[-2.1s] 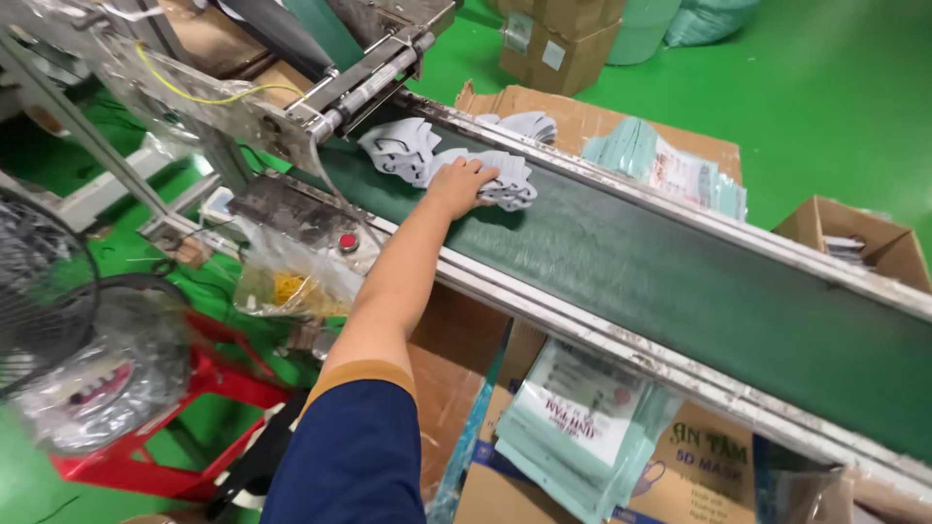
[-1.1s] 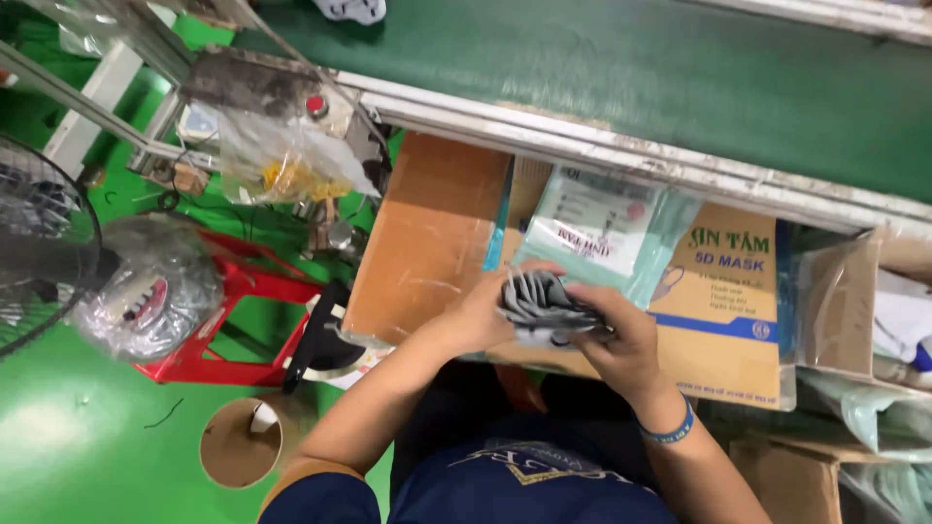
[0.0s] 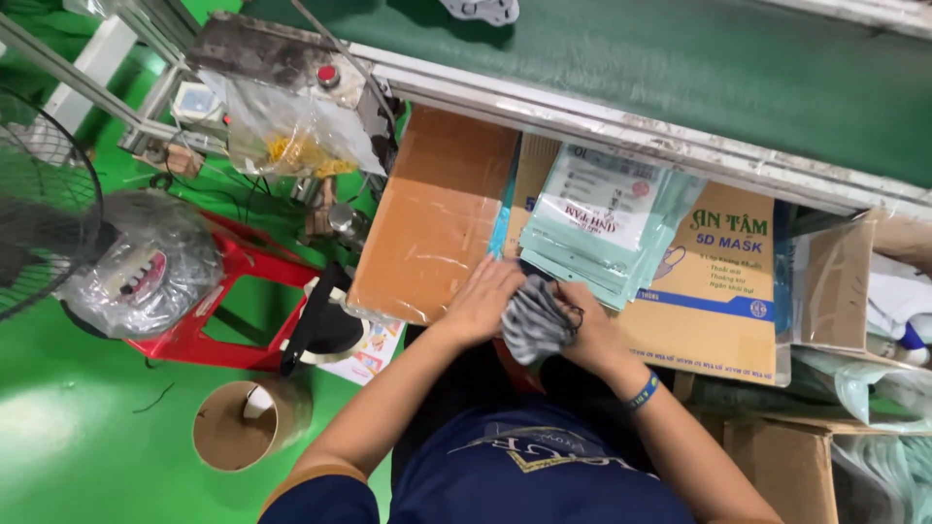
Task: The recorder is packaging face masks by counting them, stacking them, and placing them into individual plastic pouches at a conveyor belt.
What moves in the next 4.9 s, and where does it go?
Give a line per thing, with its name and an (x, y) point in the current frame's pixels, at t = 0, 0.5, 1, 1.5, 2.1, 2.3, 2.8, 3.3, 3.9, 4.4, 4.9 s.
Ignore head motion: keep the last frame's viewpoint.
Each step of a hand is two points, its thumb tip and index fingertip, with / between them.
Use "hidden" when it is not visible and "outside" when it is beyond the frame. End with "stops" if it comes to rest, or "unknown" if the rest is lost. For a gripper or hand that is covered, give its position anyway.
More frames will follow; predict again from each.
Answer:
stack of grey face masks: (534, 320) (479, 306) (572, 327) (549, 282) (612, 349) (583, 355) (588, 374) (631, 389) (610, 392) (630, 401) hidden
mint green plastic pouch: (597, 211) (597, 211) (600, 204) (614, 258) (605, 352) (595, 356) (601, 367) (652, 378) (667, 396) (701, 398) hidden
left hand: (519, 313)/(526, 286) (472, 301)/(472, 268) (565, 329)/(565, 295) (535, 282)/(544, 261) (584, 372)/(600, 333) (565, 365)/(572, 350) (571, 347)/(566, 334) (589, 361)/(590, 317) (575, 360)/(575, 348) (515, 336)/(516, 330) (491, 290)/(493, 274)
right hand: (547, 332)/(545, 299) (587, 289)/(586, 266) (596, 244)/(595, 224) (600, 257)/(587, 243) (551, 379)/(555, 323) (590, 355)/(580, 331) (609, 347)/(600, 333) (660, 354)/(656, 343) (644, 372)/(634, 356) (675, 379)/(673, 322) outside

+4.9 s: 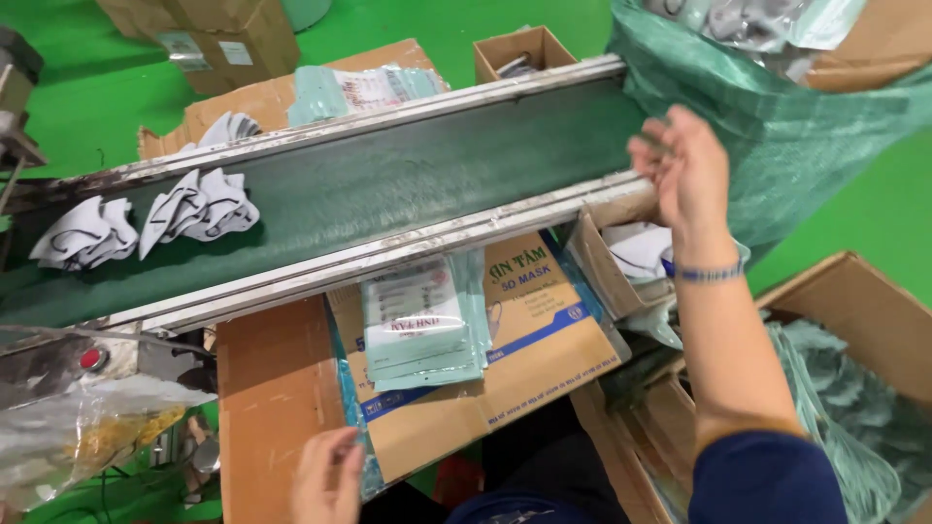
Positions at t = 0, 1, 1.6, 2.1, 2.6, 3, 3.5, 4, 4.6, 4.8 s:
stack of grey face masks: (201, 210) (200, 216) (372, 360) (388, 400) (411, 424) (418, 410) (373, 442) (449, 424) (390, 407) (391, 400)
mint green plastic pouch: (417, 317) (417, 317) (417, 317) (417, 317) (417, 317) (417, 317) (417, 317) (405, 309) (434, 341) (435, 345)
left hand: (356, 447)/(350, 430) (220, 215)/(215, 206) (384, 409)/(339, 359) (386, 424)/(349, 371) (390, 438)/(368, 399) (405, 427)/(385, 392) (353, 470)/(360, 434) (443, 429)/(447, 392) (383, 427)/(388, 388) (377, 411)/(380, 386)

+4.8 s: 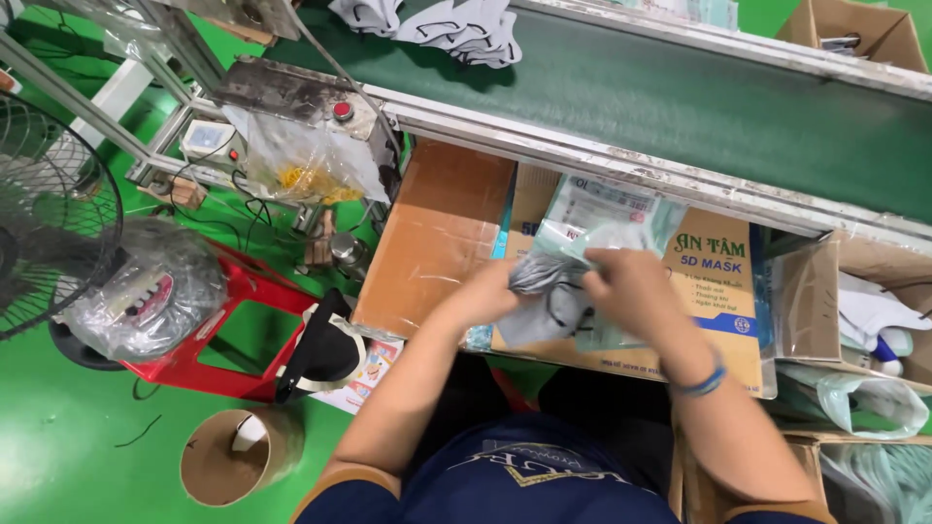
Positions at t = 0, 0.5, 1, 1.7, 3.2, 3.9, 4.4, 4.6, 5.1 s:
stack of grey face masks: (548, 297) (605, 278) (594, 383) (613, 395) hidden hidden hidden hidden hidden
stack of grey face masks: (465, 31) (465, 31) (465, 31) (465, 31) (465, 31) (465, 31) (451, 22) outside (571, 252)
mint green plastic pouch: (615, 277) (608, 272) (608, 358) (628, 371) hidden hidden hidden hidden hidden
left hand: (531, 299)/(543, 280) (548, 311)/(571, 311) (573, 347)/(575, 328) (577, 365)/(564, 354) (518, 316)/(518, 307) (489, 108)/(479, 65) (473, 46)/(476, 34) (516, 46)/(511, 16) (548, 296)/(558, 201)
right hand: (589, 276)/(584, 254) (563, 327)/(557, 299) (600, 351)/(594, 339) (648, 362)/(642, 355) (825, 376)/(805, 323) unknown

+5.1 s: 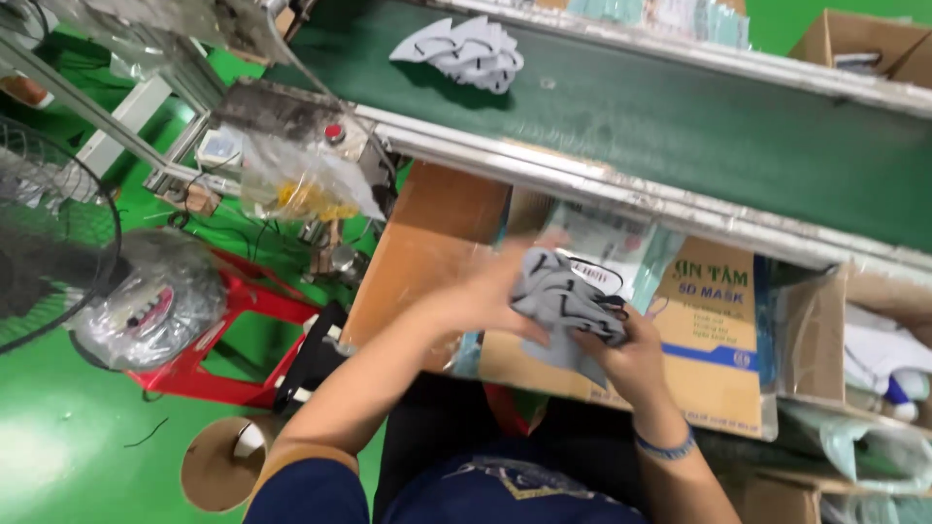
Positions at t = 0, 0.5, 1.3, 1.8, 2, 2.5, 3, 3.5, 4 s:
stack of grey face masks: (568, 306) (536, 344) (480, 298) (561, 369) (564, 373) (564, 331) (597, 275) (582, 421) (564, 418)
mint green plastic pouch: (597, 247) (597, 247) (592, 253) (588, 255) (596, 258) (599, 256) (620, 280) (585, 418) (569, 411)
left hand: (548, 338)/(562, 240) (526, 354)/(528, 291) (482, 327)/(492, 297) (555, 365)/(572, 341) (554, 363)/(574, 346) (544, 334)/(563, 304) (558, 297)/(565, 286) (568, 429)/(573, 417) (565, 415)/(563, 398)
right hand: (575, 333)/(584, 311) (536, 366)/(543, 323) (587, 307)/(588, 301) (593, 288)/(602, 277) (582, 281)/(578, 261) (606, 279)/(590, 269) (558, 316)/(574, 269) (589, 418)/(582, 399) (607, 392)/(599, 379)

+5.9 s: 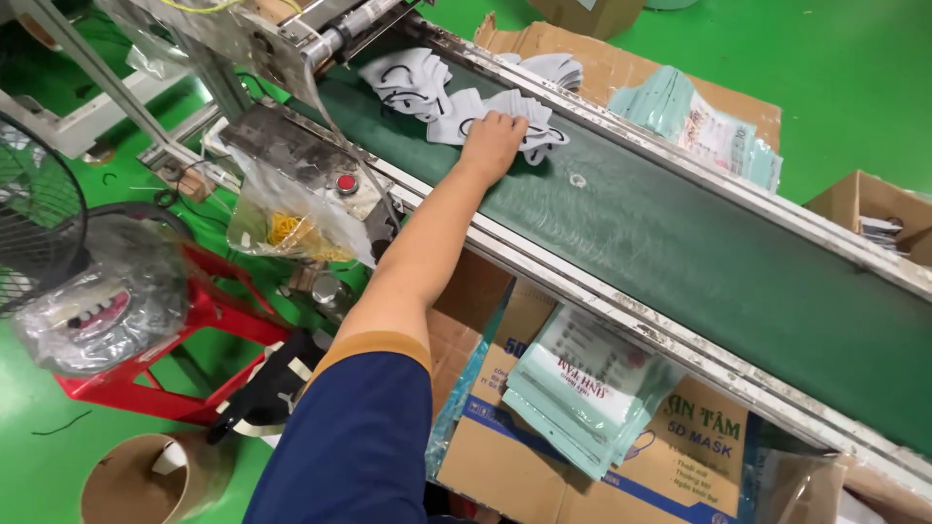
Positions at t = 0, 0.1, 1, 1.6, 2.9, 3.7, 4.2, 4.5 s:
stack of grey face masks: (499, 122) (499, 131) outside (529, 523) outside outside outside (558, 518)
mint green plastic pouch: (609, 390) (609, 390) (609, 390) (609, 390) (610, 386) (613, 377) (635, 402) (688, 491)
left hand: (517, 146)/(518, 128) (518, 138)/(518, 131) outside/(589, 454) (515, 504)/(535, 443) outside/(577, 461) (558, 512)/(576, 494) (564, 513)/(584, 472) (550, 453)/(562, 435)

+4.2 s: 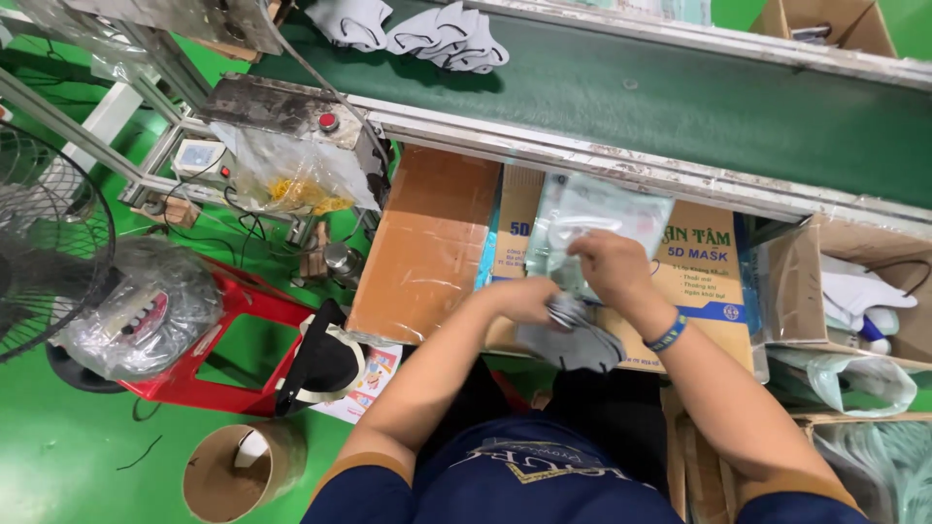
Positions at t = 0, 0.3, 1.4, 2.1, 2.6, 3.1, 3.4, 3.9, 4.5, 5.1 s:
stack of grey face masks: (574, 333) (549, 287) (599, 400) (603, 406) (606, 414) (569, 380) (882, 109) hidden hidden hidden
stack of grey face masks: (450, 38) (450, 38) (450, 38) (450, 38) (450, 38) (450, 38) (450, 38) (450, 38) (494, 14) (576, 267)
mint green plastic pouch: (600, 230) (653, 279) (596, 395) (605, 396) (606, 402) (569, 365) (922, 75) hidden hidden hidden
left hand: (563, 332)/(572, 301) (537, 282)/(545, 268) (580, 372)/(576, 356) (581, 378)/(576, 370) (570, 393)/(542, 382) (521, 351)/(523, 341) (470, 293)/(474, 290) (464, 120)/(451, 60) (494, 46)/(483, 35) (543, 288)/(528, 205)
right hand: (585, 255)/(570, 251) (593, 270)/(588, 250) (613, 370)/(607, 359) (628, 384)/(621, 370) (652, 384)/(644, 368) (603, 406)/(598, 356) (822, 235)/(820, 228) (676, 311)/(664, 311) (636, 284)/(632, 279) (592, 313)/(597, 282)

